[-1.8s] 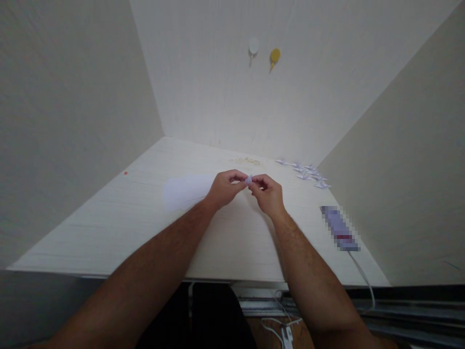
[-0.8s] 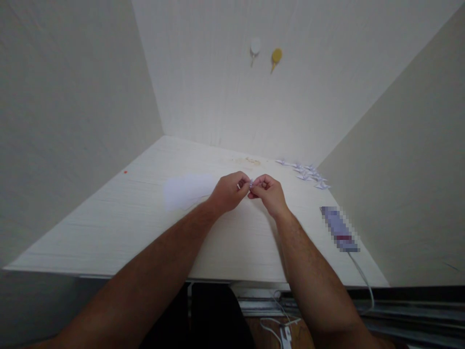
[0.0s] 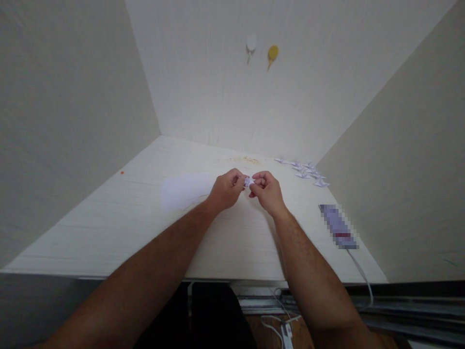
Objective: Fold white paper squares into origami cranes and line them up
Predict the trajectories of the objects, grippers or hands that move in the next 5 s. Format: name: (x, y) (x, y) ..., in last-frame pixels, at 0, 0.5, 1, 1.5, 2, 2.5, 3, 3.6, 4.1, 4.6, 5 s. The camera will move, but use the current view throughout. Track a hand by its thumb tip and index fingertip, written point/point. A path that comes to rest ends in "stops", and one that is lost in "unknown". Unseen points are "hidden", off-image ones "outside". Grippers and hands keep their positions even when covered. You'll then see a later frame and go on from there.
right hand: (248, 184)/(254, 179) (246, 183)/(248, 191) (243, 187)/(246, 193) (244, 186)/(245, 195) (251, 189)/(252, 198) (257, 192)/(257, 198) (259, 191)/(260, 199) (260, 191)/(260, 199) (249, 184)/(252, 182) (250, 181)/(253, 186) (250, 181)/(251, 183)

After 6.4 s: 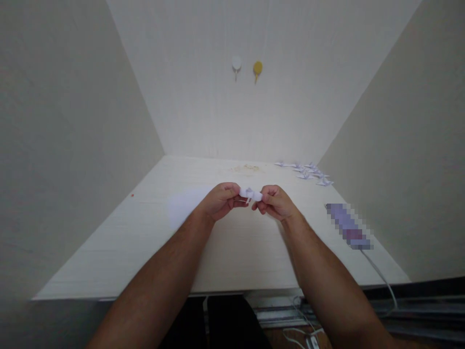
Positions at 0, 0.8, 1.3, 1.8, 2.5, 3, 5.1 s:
white origami crane: (250, 195) (248, 183) (250, 181) (267, 175) (282, 169) stops
left hand: (242, 188)/(241, 195) (244, 181)/(242, 187) (243, 181)/(244, 183) (253, 194)/(253, 200) (252, 195)/(252, 201) (252, 195)/(252, 201) (198, 193)/(198, 188)
right hand: (264, 197)/(264, 202) (254, 186)/(257, 190) (257, 182)/(258, 182) unknown

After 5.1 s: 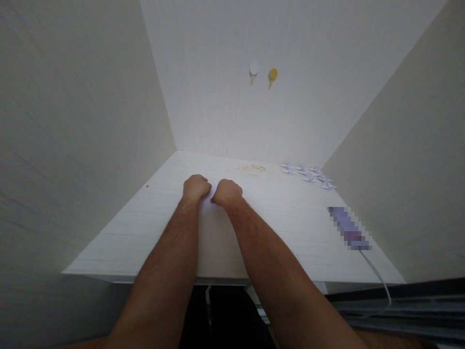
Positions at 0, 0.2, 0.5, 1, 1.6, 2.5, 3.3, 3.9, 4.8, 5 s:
white paper square: (209, 195) (210, 194) (213, 187) (251, 190) (253, 186) (260, 192) (252, 200) (252, 201) (255, 195) (255, 195)
right hand: (211, 203)/(218, 192) (211, 203)/(220, 192) (213, 199)/(222, 192) (257, 183)/(260, 185) (266, 191)/(260, 187) (261, 191)/(264, 195) (260, 191)/(264, 195) (259, 191)/(264, 195) (259, 187)/(263, 192) (260, 187)/(264, 192)

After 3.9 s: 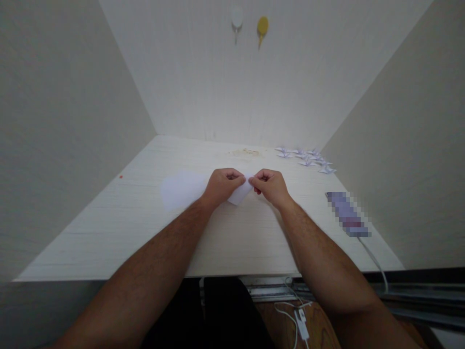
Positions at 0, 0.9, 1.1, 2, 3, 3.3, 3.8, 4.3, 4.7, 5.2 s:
white paper square: (240, 190) (243, 183) (243, 183) (243, 180) (238, 176) (243, 177) (244, 199) (244, 186) (246, 182) (250, 182)
left hand: (246, 179)/(244, 181) (244, 173)/(241, 177) (244, 173)/(241, 177) (241, 170)/(240, 173) (233, 165)/(233, 169) (239, 170)/(237, 173) (241, 188)/(242, 189) (237, 178)/(236, 180) (238, 177)/(236, 180) (245, 181)/(244, 182)
right hand: (249, 179)/(254, 184) (248, 175)/(254, 180) (249, 174)/(254, 180) (244, 179)/(252, 186) (242, 195)/(248, 196) (249, 177)/(251, 181) (247, 192)/(248, 196) (255, 183)/(257, 187) (254, 176)/(256, 180) (252, 176)/(256, 179)

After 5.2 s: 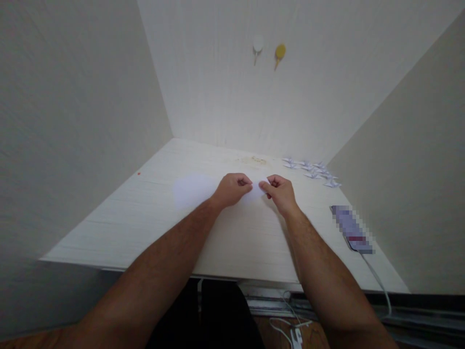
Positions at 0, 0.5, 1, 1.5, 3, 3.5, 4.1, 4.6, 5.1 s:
white paper square: (256, 188) (252, 193) (248, 183) (252, 178) (255, 181) (252, 183) (254, 187) (255, 193) (257, 188)
left hand: (253, 188)/(251, 188) (250, 185)/(250, 185) (244, 184)/(241, 180) (247, 184)/(244, 180) (252, 181)/(249, 179) (248, 181)/(247, 181) (253, 187)/(251, 188) (255, 189)/(251, 193) (254, 181)/(249, 188)
right hand: (260, 183)/(263, 186) (256, 189)/(250, 183) (255, 193)/(252, 176) (255, 187)/(257, 187) (258, 182)/(262, 186) (254, 186)/(259, 177) (255, 187)/(258, 190) (257, 185)/(258, 188) (261, 180)/(263, 183)

